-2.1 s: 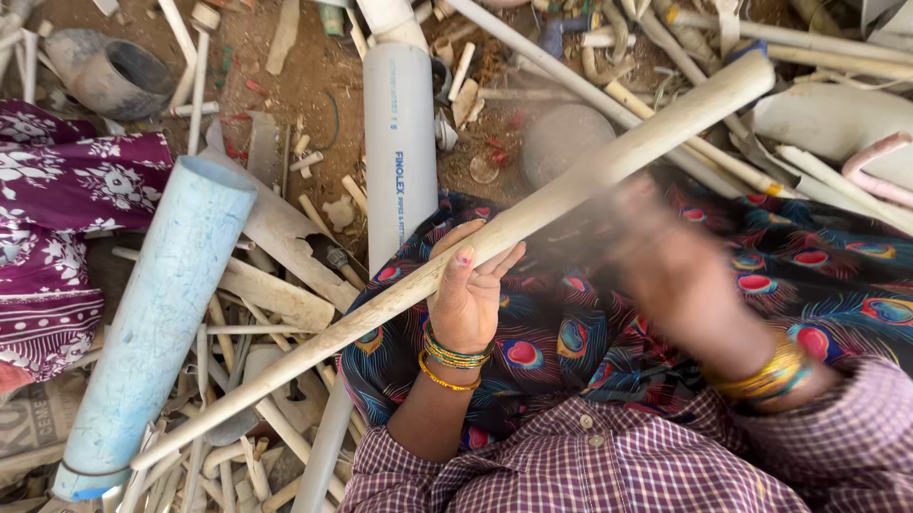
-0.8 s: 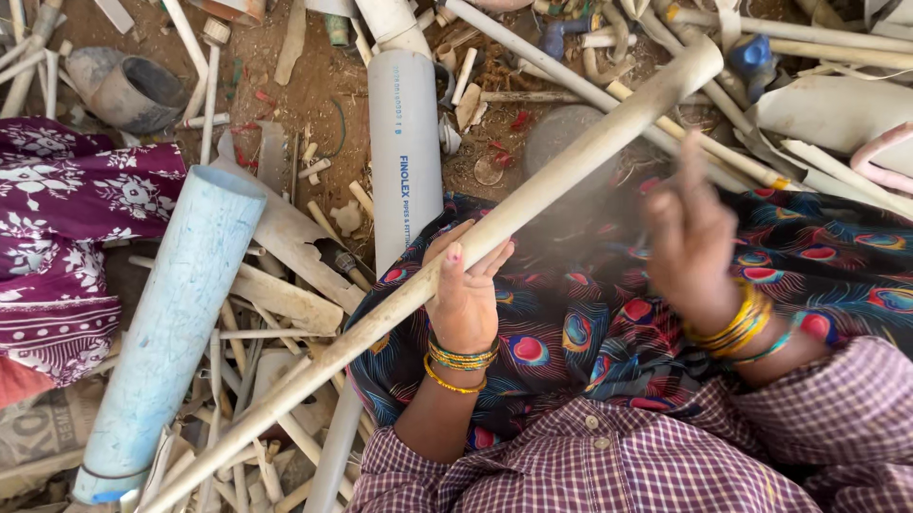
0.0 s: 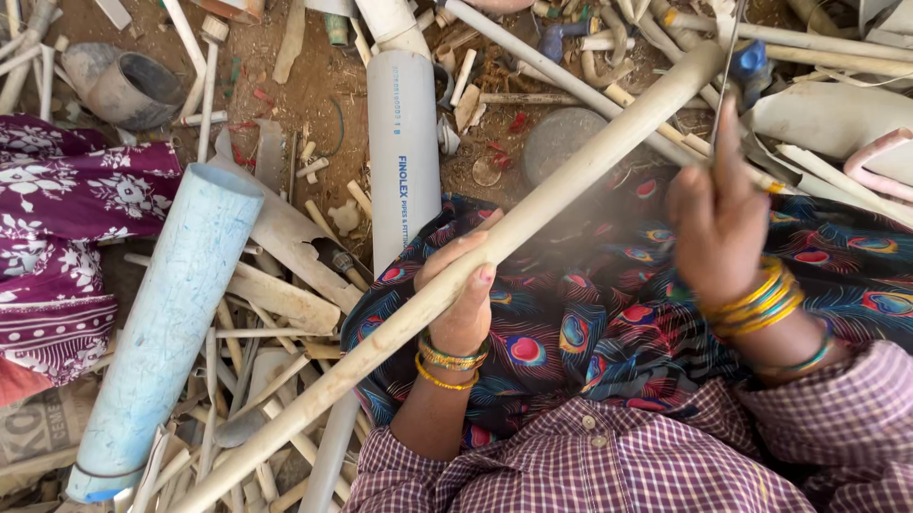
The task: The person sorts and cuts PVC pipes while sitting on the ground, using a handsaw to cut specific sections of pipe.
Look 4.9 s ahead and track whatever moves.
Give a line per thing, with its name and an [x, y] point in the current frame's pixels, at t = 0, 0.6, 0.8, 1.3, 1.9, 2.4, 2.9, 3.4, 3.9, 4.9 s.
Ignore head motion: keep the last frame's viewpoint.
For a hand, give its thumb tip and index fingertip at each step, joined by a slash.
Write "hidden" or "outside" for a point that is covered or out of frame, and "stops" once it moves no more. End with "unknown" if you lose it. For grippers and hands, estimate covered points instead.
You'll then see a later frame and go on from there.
long cream PVC pipe: [442, 289] [440, 311] [438, 317] [437, 324] [448, 302] [459, 297] [452, 301] [445, 322] [447, 311] [409, 332]
knife with green handle: [723, 100] [561, 215] [699, 113] [526, 236] [717, 83] [639, 166] [525, 241] [572, 226] [697, 116] [518, 244]
left hand: [487, 273]/[479, 236] [523, 279]/[513, 255] [524, 281]/[510, 253] [527, 278]/[518, 254] [507, 285]/[494, 264] [518, 283]/[504, 264] [522, 278]/[511, 257] [532, 291]/[527, 275] [523, 286]/[510, 272] [526, 260]/[504, 238]
right hand: [695, 179]/[731, 110] [614, 262]/[613, 212] [638, 236]/[636, 184] [601, 267]/[594, 204] [691, 187]/[696, 127] [595, 266]/[589, 229] [579, 292]/[572, 257] [599, 262]/[591, 258] [668, 189]/[662, 147] [564, 275]/[539, 234]

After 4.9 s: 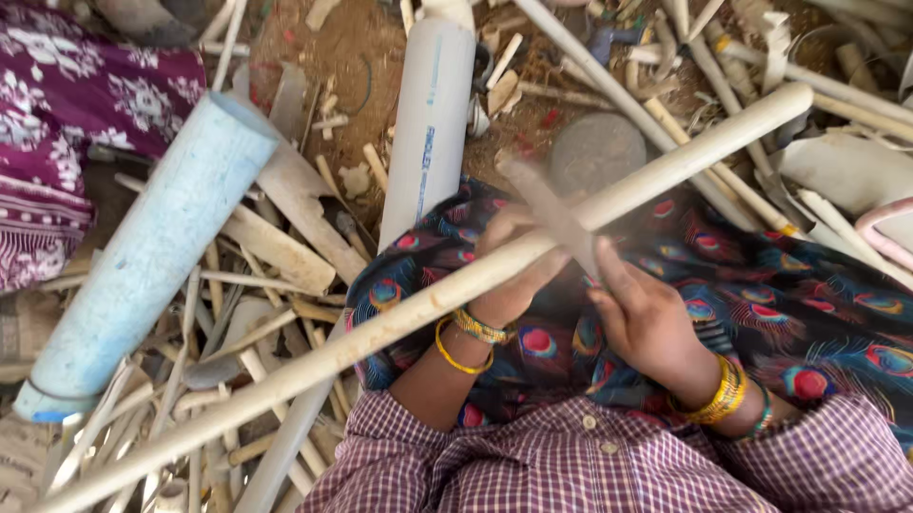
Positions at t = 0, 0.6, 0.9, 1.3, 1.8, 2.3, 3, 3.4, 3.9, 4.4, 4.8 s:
long cream PVC pipe: [435, 301] [411, 292] [399, 277] [413, 313] [471, 322] [535, 275] [559, 259] [579, 252] [568, 243] [616, 200] [560, 221]
knife with green handle: [566, 231] [722, 135] [720, 207] [663, 155] [753, 142] [722, 192] [678, 192] [665, 188] [644, 213] [674, 185] [625, 179]
left hand: [569, 249]/[552, 222] [578, 239]/[567, 217] [592, 241]/[585, 228] [634, 288]/[612, 213] [538, 350]/[564, 274] [560, 300]/[571, 223] [559, 308]/[562, 248] [561, 311]/[564, 262] [531, 308]/[538, 244] [512, 304]/[520, 240] [503, 284]/[518, 217]
right hand: [607, 271]/[592, 224] [687, 213]/[742, 156] [633, 252]/[713, 191] [636, 238]/[702, 165] [720, 209]/[784, 107] [707, 255]/[730, 185] [694, 264]/[692, 196] [686, 262]/[695, 195] [670, 268]/[655, 228] [662, 251]/[670, 207] [643, 256]/[661, 212]

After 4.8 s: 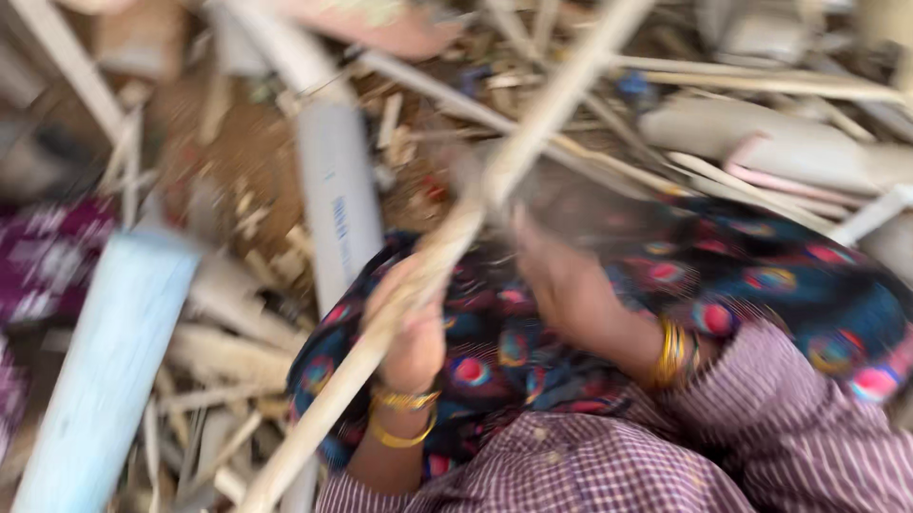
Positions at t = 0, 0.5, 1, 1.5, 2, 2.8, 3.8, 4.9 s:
long cream PVC pipe: [445, 252] [427, 300] [427, 313] [433, 308] [440, 306] [441, 304] [451, 303] [433, 301]
knife with green handle: [485, 200] [473, 248] [489, 246] [498, 200] [474, 261] [453, 286] [552, 181] [475, 293]
left hand: [407, 326]/[411, 259] [431, 313]/[442, 247] [458, 303]/[451, 247] [463, 301]/[445, 243] [472, 299]/[463, 241] [471, 306]/[455, 238] [476, 301]/[459, 240] [459, 294]/[444, 250]
right hand: [526, 261]/[522, 220] [527, 284]/[509, 255] [521, 303]/[503, 260] [534, 270]/[515, 225] [521, 294]/[501, 246] [516, 314]/[492, 283] [545, 230]/[543, 181] [514, 329]/[507, 246]

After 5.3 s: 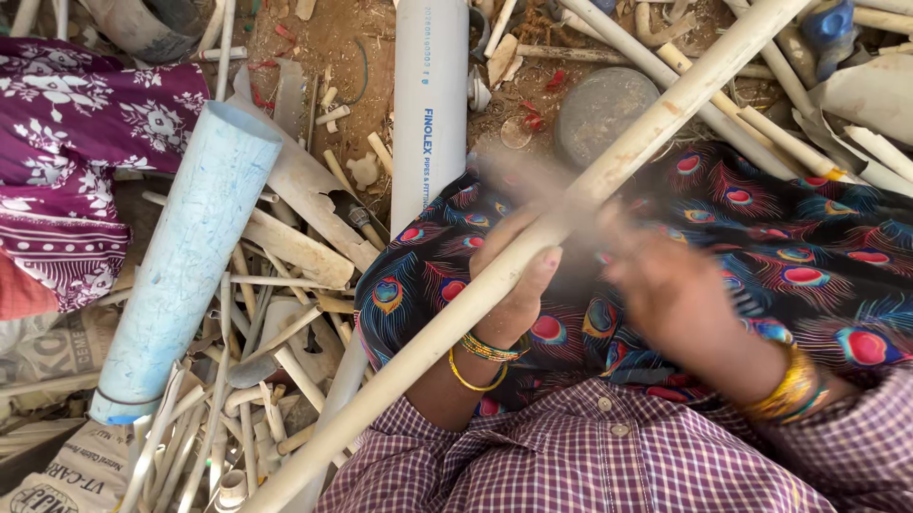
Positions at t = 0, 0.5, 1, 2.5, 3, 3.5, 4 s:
long cream PVC pipe: [528, 249] [529, 245] [531, 248] [560, 245] [578, 247] [556, 236] [522, 238]
knife with green handle: [564, 214] [598, 145] [561, 215] [607, 174] [550, 221] [584, 196] [595, 158]
left hand: [554, 250]/[545, 206] [551, 252]/[536, 209] [557, 252]/[543, 217] [568, 270]/[555, 234] [587, 262]/[575, 236] [563, 254]/[544, 226] [527, 238]/[526, 216]
right hand: [607, 268]/[609, 205] [647, 236]/[648, 186] [604, 272]/[604, 231] [641, 241]/[641, 228] [613, 289]/[604, 227] [623, 261]/[610, 249] [633, 232]/[635, 178]

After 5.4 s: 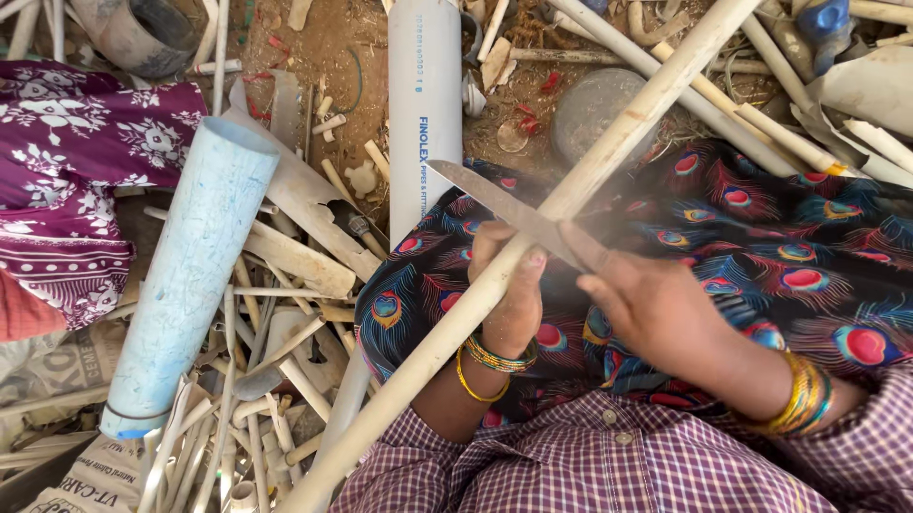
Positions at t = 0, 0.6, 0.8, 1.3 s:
knife with green handle: [531, 224] [528, 238] [578, 195] [589, 162]
left hand: [540, 246]/[529, 234] [524, 257]/[511, 232] [520, 260]/[512, 233] [498, 247]/[509, 229]
right hand: [587, 285]/[574, 227] [585, 298]/[573, 237] [603, 252]/[596, 239] [624, 228]/[622, 172]

